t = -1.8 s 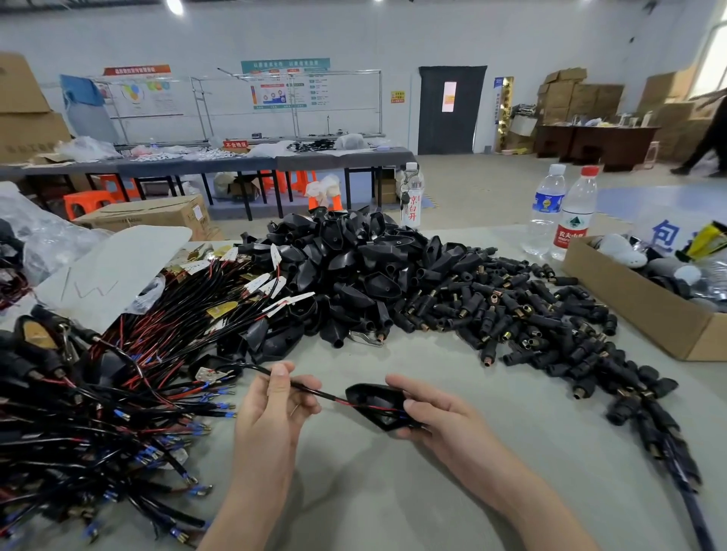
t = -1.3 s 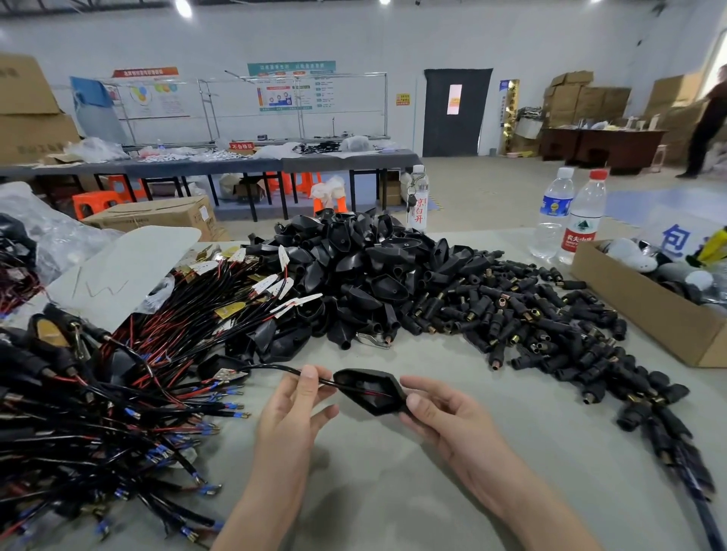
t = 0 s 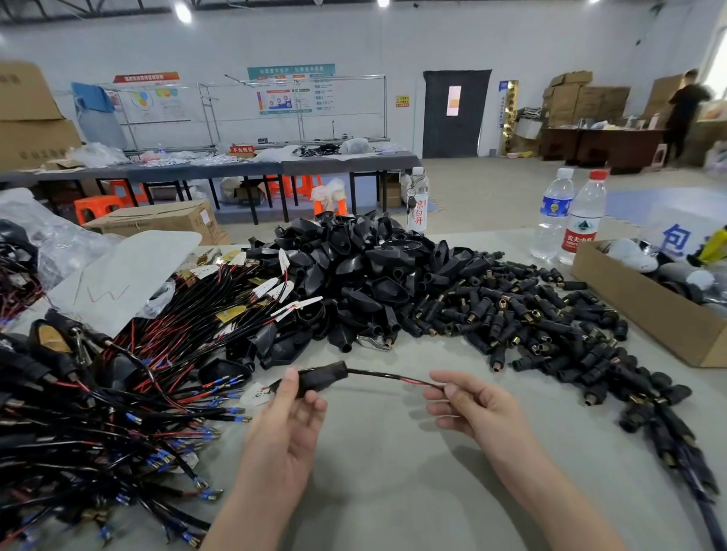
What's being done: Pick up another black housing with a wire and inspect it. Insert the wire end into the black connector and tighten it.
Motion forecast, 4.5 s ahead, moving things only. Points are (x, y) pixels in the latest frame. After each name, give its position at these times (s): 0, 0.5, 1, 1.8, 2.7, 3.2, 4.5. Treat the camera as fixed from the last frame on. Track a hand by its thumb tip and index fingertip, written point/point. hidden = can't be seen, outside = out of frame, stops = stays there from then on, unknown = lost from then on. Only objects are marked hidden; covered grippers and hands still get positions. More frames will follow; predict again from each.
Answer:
black plastic lamp housing: (312, 378) (319, 381) (325, 402) (333, 413) (260, 422) (246, 435) (246, 435)
black and red wire with LED board: (381, 375) (400, 366) (414, 383) (419, 405) (381, 409) (297, 478) (289, 483)
left hand: (296, 373)/(306, 372) (314, 381)/(316, 380) (310, 407)/(308, 372) (300, 405)/(314, 376) (328, 396)/(331, 376) (390, 416)/(400, 419) (373, 401)/(379, 412)
right hand: (446, 391)/(430, 381) (489, 365)/(482, 350) (526, 350)/(518, 337) (519, 372)/(512, 364) (459, 366)/(454, 362) (426, 386)/(422, 375) (476, 406)/(475, 369)

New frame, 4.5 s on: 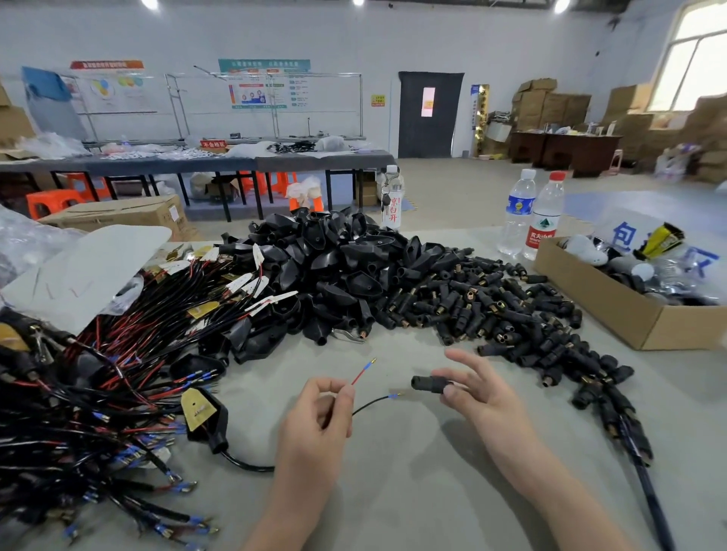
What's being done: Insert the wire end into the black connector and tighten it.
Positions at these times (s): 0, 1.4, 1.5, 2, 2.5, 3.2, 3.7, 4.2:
black and red wire with LED board: (264, 468) (261, 465) (262, 464) (263, 463) (263, 464) (327, 450) (367, 441) (370, 443)
black cylindrical connector stem: (431, 384) (418, 387) (418, 387) (409, 395) (380, 418) (384, 414) (401, 408) (401, 406)
left hand: (346, 387)/(352, 397) (346, 389)/(349, 397) (347, 389)/(348, 397) (350, 393)/(350, 397) (342, 387)/(348, 388) (341, 367)/(337, 400) (367, 426)/(367, 441) (371, 435)/(368, 451)
right hand: (444, 390)/(442, 355) (433, 392)/(430, 354) (431, 392)/(430, 354) (425, 399)/(421, 363) (401, 414)/(394, 387) (408, 408)/(404, 394) (419, 398)/(414, 389) (418, 393)/(412, 384)

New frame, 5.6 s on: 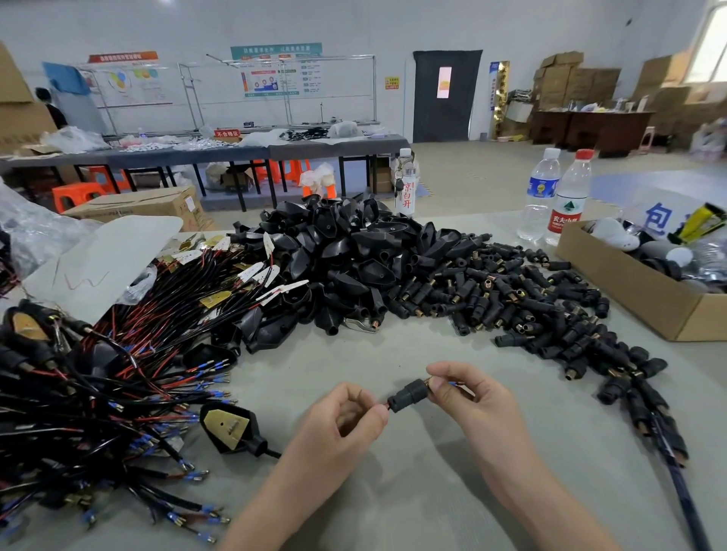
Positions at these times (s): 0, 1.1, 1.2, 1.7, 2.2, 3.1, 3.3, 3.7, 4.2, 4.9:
black plastic lamp housing: (232, 428) (215, 432) stops
black and red wire with LED board: (276, 456) (339, 413) (339, 414) (338, 420) (275, 443) (275, 448) (274, 446) (274, 444) (274, 445) (349, 413)
black cylindrical connector stem: (409, 395) (399, 386) (398, 386) (394, 390) (393, 389) (388, 394) stops
left hand: (387, 409)/(378, 412) (373, 394)/(361, 385) (374, 395)/(365, 391) (370, 394)/(378, 395) (366, 389)/(363, 387) (360, 387)/(363, 380) (359, 383)/(358, 384) (360, 385)/(371, 388) (356, 385)/(358, 386) (386, 407)/(379, 385)
right hand: (432, 380)/(426, 373) (417, 385)/(419, 367) (418, 387)/(418, 367) (415, 389)/(416, 368) (415, 390)/(416, 371) (408, 401)/(404, 385) (407, 398)/(412, 386) (407, 397)/(417, 395) (408, 397)/(414, 393) (418, 386)/(419, 381)

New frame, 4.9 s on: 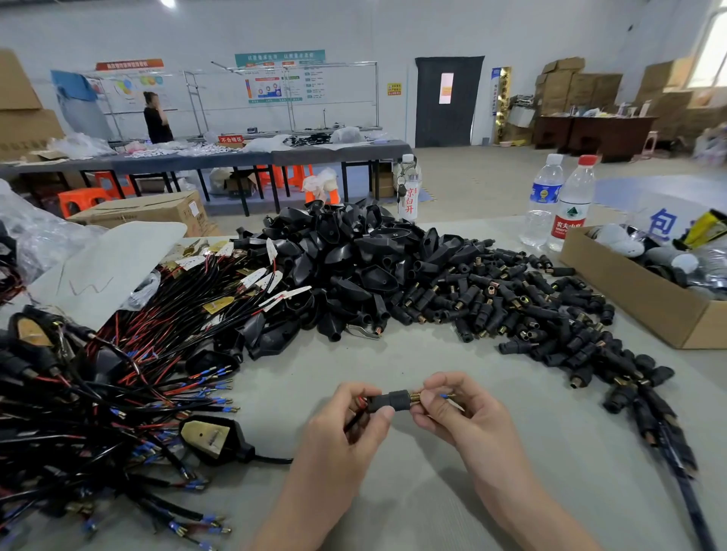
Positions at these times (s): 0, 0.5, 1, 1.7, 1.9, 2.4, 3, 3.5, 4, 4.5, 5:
black plastic lamp housing: (216, 440) (216, 440) (213, 440) (224, 437) (237, 436) (242, 434) (277, 419) (298, 411) (346, 409) (355, 408) (356, 409)
black and red wire with LED board: (352, 421) (354, 433) (352, 425) (372, 418) (383, 407) (385, 412) (434, 382) (445, 380) (462, 381) (480, 371) (480, 372)
black cylindrical connector stem: (390, 401) (394, 408) (389, 403) (408, 398) (421, 391) (412, 398) (387, 403) (381, 404) (402, 396) (418, 383) (406, 388)
left hand: (389, 416)/(382, 394) (390, 417)/(381, 410) (382, 415)/(375, 413) (385, 419)/(375, 425) (378, 416)/(371, 418) (383, 417)/(380, 418) (379, 416)/(378, 410) (372, 414)/(373, 406) (356, 420)/(359, 388) (367, 417)/(368, 398) (367, 418)/(369, 397)
right hand: (421, 395)/(422, 390) (425, 389)/(420, 376) (450, 375)/(434, 366) (450, 380)/(440, 378) (466, 372)/(457, 370) (437, 393)/(441, 361) (479, 364)/(464, 367) (432, 391)/(419, 384) (432, 390)/(424, 385) (452, 370)/(443, 376) (452, 371)/(441, 374)

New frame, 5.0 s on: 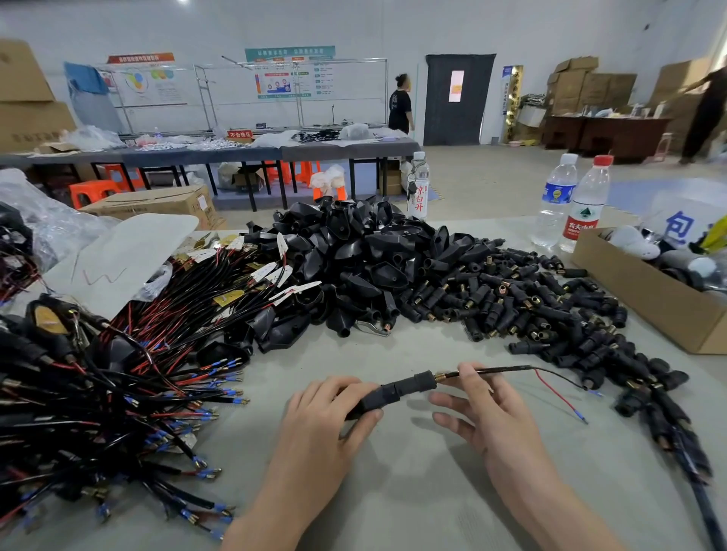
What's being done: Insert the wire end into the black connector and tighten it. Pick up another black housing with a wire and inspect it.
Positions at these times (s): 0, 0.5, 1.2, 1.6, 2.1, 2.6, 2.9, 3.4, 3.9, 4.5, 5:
black plastic lamp housing: (366, 403) (366, 407) (369, 410) (368, 414) (365, 409) (362, 414) (358, 413) (106, 346) (21, 345) outside outside
black and red wire with LED board: (491, 370) (483, 374) (478, 381) (478, 385) (478, 382) (472, 388) (472, 387) (294, 357) (181, 364) (59, 371) hidden
black cylindrical connector stem: (416, 384) (421, 389) (412, 396) (407, 403) (396, 399) (387, 405) (382, 404) (173, 340) (86, 349) outside outside
left hand: (376, 413)/(379, 392) (383, 415)/(384, 396) (384, 417)/(392, 399) (389, 418)/(399, 395) (385, 414)/(389, 391) (403, 412)/(389, 397) (398, 411)/(384, 392) (154, 353)/(159, 313) (53, 291)/(54, 258) (229, 319)/(232, 314) (177, 167)/(177, 164)
right hand: (463, 368)/(451, 371) (445, 395)/(438, 368) (438, 394)/(422, 381) (431, 400)/(416, 389) (430, 394)/(425, 387) (419, 402)/(418, 395) (430, 395)/(416, 387) (273, 401)/(260, 385) (286, 342)/(268, 328) (335, 311)/(328, 302) (310, 309)/(315, 298)

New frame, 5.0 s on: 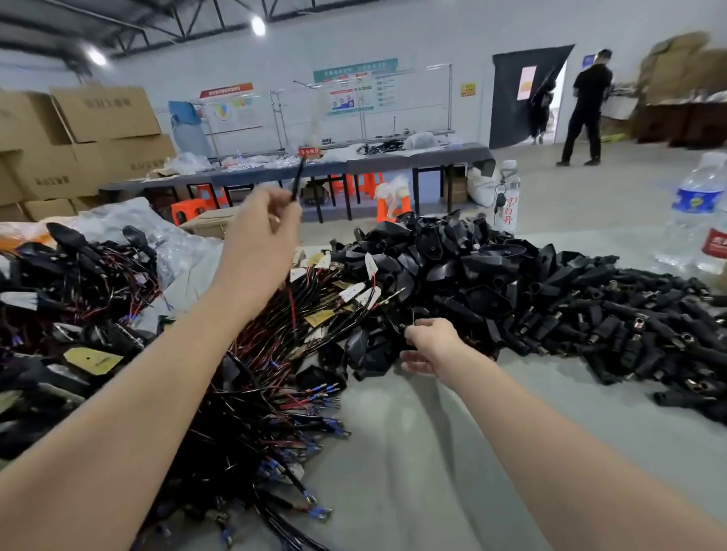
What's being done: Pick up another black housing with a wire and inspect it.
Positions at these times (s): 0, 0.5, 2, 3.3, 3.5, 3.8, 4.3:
black and red wire with LED board: (294, 193) (271, 286) (420, 404) (553, 429) (556, 423) (554, 419) (579, 425)
black plastic lamp housing: hidden (417, 319) (571, 421) (503, 438) (496, 429) (483, 416) (501, 428)
left hand: (296, 200)/(295, 197) (240, 275)/(247, 278) (391, 393)/(404, 404) (474, 427)/(476, 423) (469, 425)/(474, 416) (461, 424)/(467, 413) (482, 433)/(489, 421)
right hand: (407, 337)/(409, 324) (394, 333)/(395, 340) (535, 441)/(535, 420) (519, 435)/(505, 421) (552, 424)/(532, 417) (582, 412)/(557, 412) (560, 419)/(536, 414)

